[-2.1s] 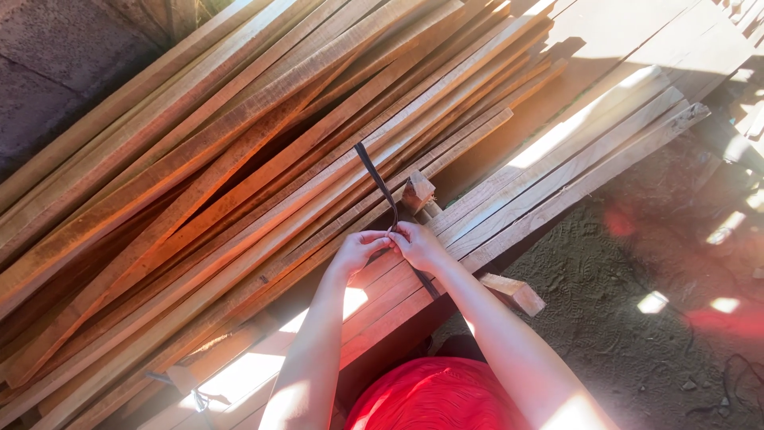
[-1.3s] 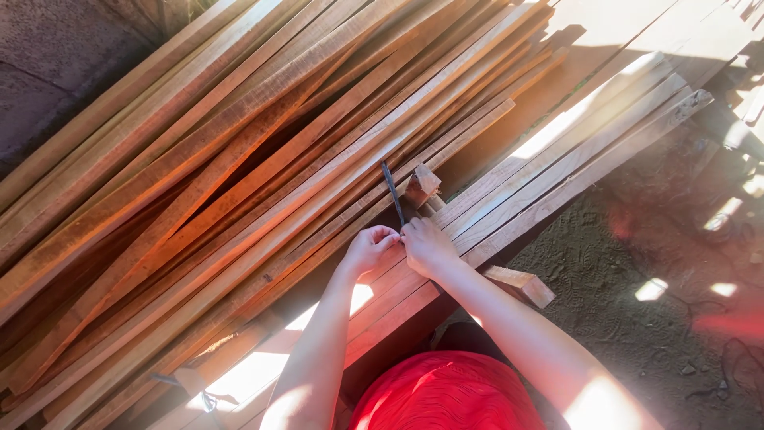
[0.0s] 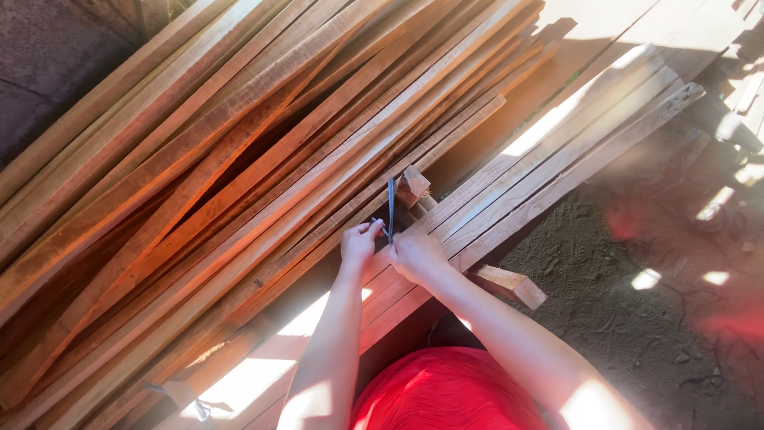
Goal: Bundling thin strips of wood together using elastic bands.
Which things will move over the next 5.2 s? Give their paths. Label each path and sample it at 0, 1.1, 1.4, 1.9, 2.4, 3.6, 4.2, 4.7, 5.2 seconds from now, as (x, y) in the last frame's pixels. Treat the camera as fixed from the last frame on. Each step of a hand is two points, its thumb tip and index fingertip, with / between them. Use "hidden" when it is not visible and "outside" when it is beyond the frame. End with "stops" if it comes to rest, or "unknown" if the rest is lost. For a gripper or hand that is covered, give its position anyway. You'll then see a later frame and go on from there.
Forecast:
bundle of thin wood strips: (374, 296) (374, 296) (374, 296) (374, 296) (374, 296) (374, 296) (368, 313) (385, 319) (372, 327)
left hand: (383, 224)/(384, 232) (389, 220)/(394, 228) (386, 214)/(394, 222) (387, 214)/(393, 222) (381, 213)/(387, 219) (389, 246)/(389, 250) (376, 318)/(350, 298) (378, 353)/(345, 322) (372, 350)/(338, 322)
right hand: (395, 249)/(406, 249) (394, 246)/(394, 248) (405, 240)/(406, 242) (408, 236)/(405, 238) (405, 251)/(403, 257) (378, 227)/(384, 230) (401, 319)/(393, 266) (427, 315)/(397, 270) (419, 317)/(391, 273)

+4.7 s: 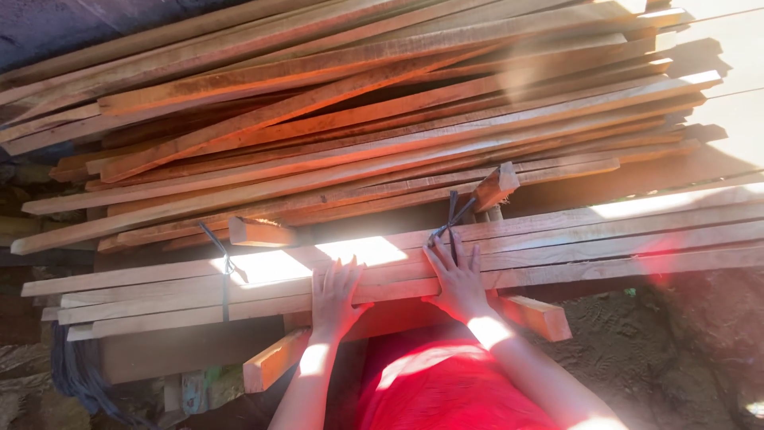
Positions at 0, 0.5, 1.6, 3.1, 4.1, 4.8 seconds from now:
bundle of thin wood strips: (403, 265) (389, 265) (392, 246) (389, 286) (399, 295) (439, 296)
black elastic band: (449, 233) (449, 233) (444, 202) (488, 268) hidden (451, 294)
left hand: (370, 307)/(362, 263) (367, 301)/(356, 260) (386, 248)/(361, 213) (379, 300)/(364, 266) (395, 272)/(377, 276) (502, 251)/(489, 268)
right hand: (429, 301)/(428, 247) (421, 298)/(421, 247) (404, 245)/(428, 205) (402, 298)/(420, 255) (409, 317)/(416, 267) (493, 307)/(485, 290)

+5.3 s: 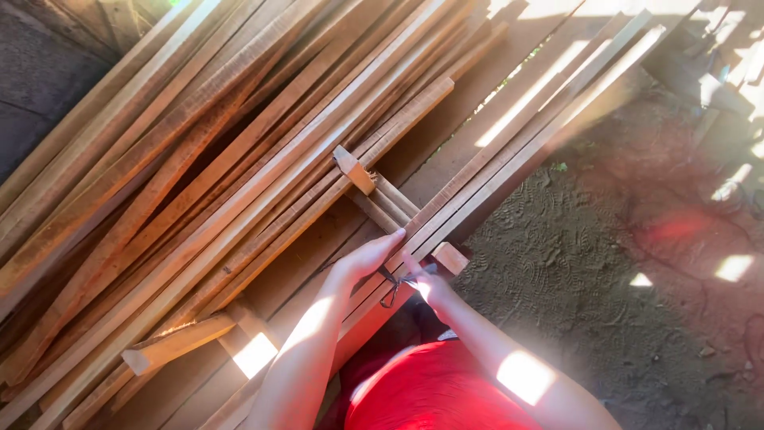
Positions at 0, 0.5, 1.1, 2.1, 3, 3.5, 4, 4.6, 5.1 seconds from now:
bundle of thin wood strips: (362, 301) (336, 320) (321, 328) (293, 380) (274, 394) (308, 371) (351, 317) (326, 307) (331, 306)
black elastic band: (392, 278) (403, 278) hidden hidden hidden hidden (409, 270) (383, 265) (384, 272)
left hand: (402, 232)/(407, 239) (348, 352)/(305, 314) (326, 346)/(300, 323) outside outside outside/(304, 423) (316, 341)/(334, 330) (317, 329)/(324, 322) (331, 332)/(336, 322)
right hand: (414, 261)/(404, 255) (353, 344)/(330, 290) (337, 342)/(335, 314) outside/(211, 412) outside/(219, 418) (235, 376)/(250, 358) (327, 308)/(356, 293) (283, 315)/(295, 292) (293, 311)/(309, 293)

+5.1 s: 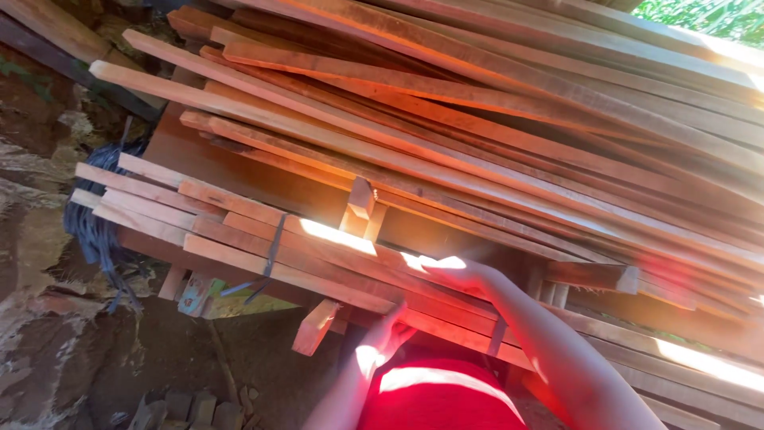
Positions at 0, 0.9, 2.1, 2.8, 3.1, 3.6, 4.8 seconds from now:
bundle of thin wood strips: (430, 296) (436, 299) (435, 318) (440, 308) (439, 313) (417, 317) (416, 304)
black elastic band: (497, 336) (511, 302) (509, 333) (501, 350) (507, 337) (480, 330) (466, 315)
left hand: (401, 305)/(406, 301) (443, 332)/(436, 348) (489, 360)/(499, 307) (434, 338)/(449, 313) (443, 357)/(444, 319) (233, 266)/(218, 282) (236, 271)/(260, 263)
right hand: (421, 271)/(430, 270) (479, 294)/(475, 296) (494, 360)/(480, 363) (436, 284)/(439, 286) (423, 286)/(438, 285) (261, 240)/(285, 225) (268, 231)/(274, 219)

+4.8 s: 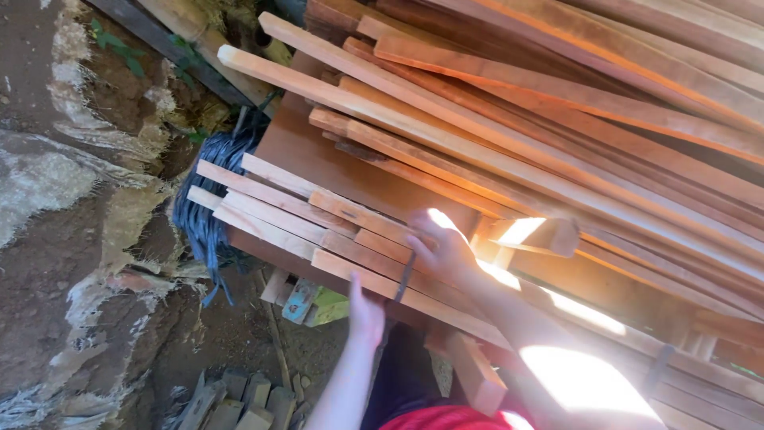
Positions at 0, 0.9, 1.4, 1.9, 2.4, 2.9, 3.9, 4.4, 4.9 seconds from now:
bundle of thin wood strips: (579, 344) (575, 348) (577, 359) (626, 394) (586, 365) (614, 382) outside (648, 407) (651, 407)
black elastic band: (657, 370) (662, 416) (688, 414) outside (640, 394) (648, 400) hidden hidden hidden
left hand: (352, 275)/(366, 265) (520, 359)/(525, 345) (499, 344)/(505, 335) outside/(583, 422) (725, 386)/(682, 367) (737, 415)/(677, 404) outside/(698, 387) (616, 412)/(654, 385) (613, 405)/(661, 388)
right hand: (410, 243)/(413, 229) (590, 325)/(582, 324) (590, 403)/(634, 374) (637, 426)/(653, 406) (671, 429)/(635, 414) outside/(684, 405) outside outside/(672, 403) outside/(673, 406)

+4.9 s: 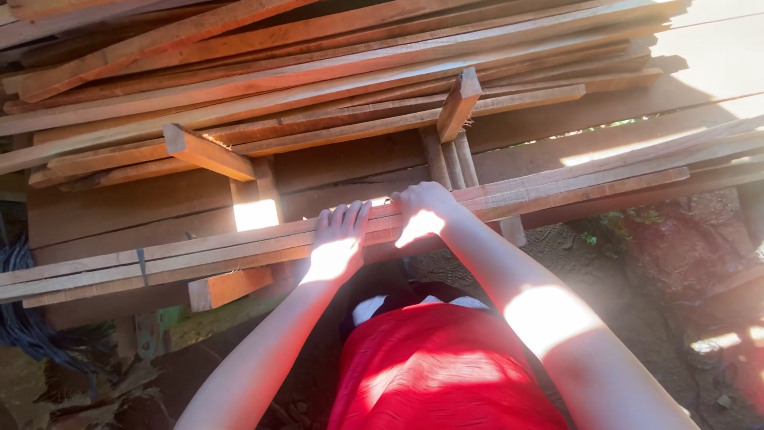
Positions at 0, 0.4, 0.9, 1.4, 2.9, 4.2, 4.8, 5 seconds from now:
bundle of thin wood strips: (380, 222) (358, 228) (312, 245) (309, 235) (360, 244) (358, 222) (339, 217) (347, 226)
black elastic band: hidden hidden (378, 220) (358, 214) (435, 230) (424, 190) (398, 176) (405, 190)
left hand: (357, 240)/(365, 204) (375, 251)/(361, 207) (87, 293)/(45, 295) (110, 310)/(148, 272) (324, 278)/(334, 265) (354, 256)/(364, 251) (350, 250)/(347, 247) (362, 251)/(345, 200)
right hand: (402, 247)/(406, 210) (378, 239)/(380, 206) (209, 253)/(216, 233) (132, 266)/(165, 272) (347, 221)/(369, 231) (329, 200)/(358, 195) (375, 203)/(377, 203) (437, 232)/(429, 249)

